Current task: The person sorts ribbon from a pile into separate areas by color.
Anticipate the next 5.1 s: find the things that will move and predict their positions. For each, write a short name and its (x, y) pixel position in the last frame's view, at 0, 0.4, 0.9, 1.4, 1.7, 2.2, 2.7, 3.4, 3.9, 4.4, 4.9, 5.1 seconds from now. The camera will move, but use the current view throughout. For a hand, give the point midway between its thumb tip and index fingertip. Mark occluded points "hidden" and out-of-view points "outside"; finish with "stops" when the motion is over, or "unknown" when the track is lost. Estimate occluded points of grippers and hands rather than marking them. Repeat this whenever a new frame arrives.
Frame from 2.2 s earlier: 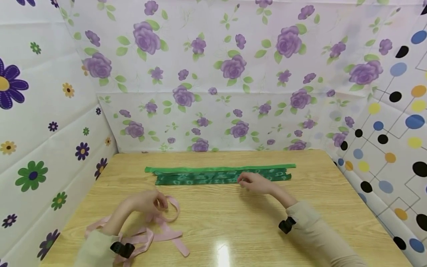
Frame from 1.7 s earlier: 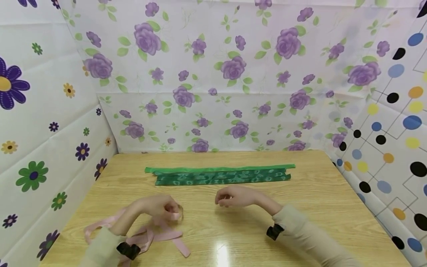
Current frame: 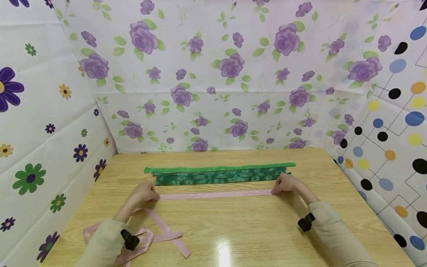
short pink ribbon: (153, 215) (153, 215) (153, 215) (153, 215) (153, 215) (153, 215) (153, 224) (189, 208) (206, 198) (210, 203) stops
left hand: (154, 195) (146, 194) (149, 189) (154, 190) (162, 194) (159, 212) (152, 212) (195, 199) (176, 198) (163, 203) (162, 203) (159, 201)
right hand: (270, 191) (276, 187) (269, 178) (257, 178) (245, 182) (223, 198) (211, 210) (200, 199) (232, 192) (256, 201) (263, 197) (264, 196)

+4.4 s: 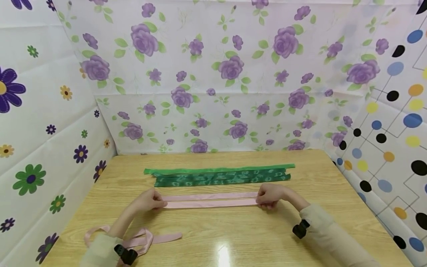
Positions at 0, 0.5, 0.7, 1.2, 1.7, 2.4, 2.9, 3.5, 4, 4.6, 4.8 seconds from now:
long pink ribbon: (141, 240) (141, 240) (141, 240) (141, 240) (141, 240) (141, 240) (143, 246) (154, 239) (181, 209) (169, 191) (179, 191)
left hand: (162, 204) (161, 204) (159, 203) (152, 200) (156, 198) (168, 208) (173, 230) (200, 210) (192, 195) (130, 198) (116, 201)
right hand: (256, 202) (262, 198) (264, 197) (268, 192) (250, 182) (230, 184) (213, 202) (199, 210) (231, 179) (280, 170) (292, 173)

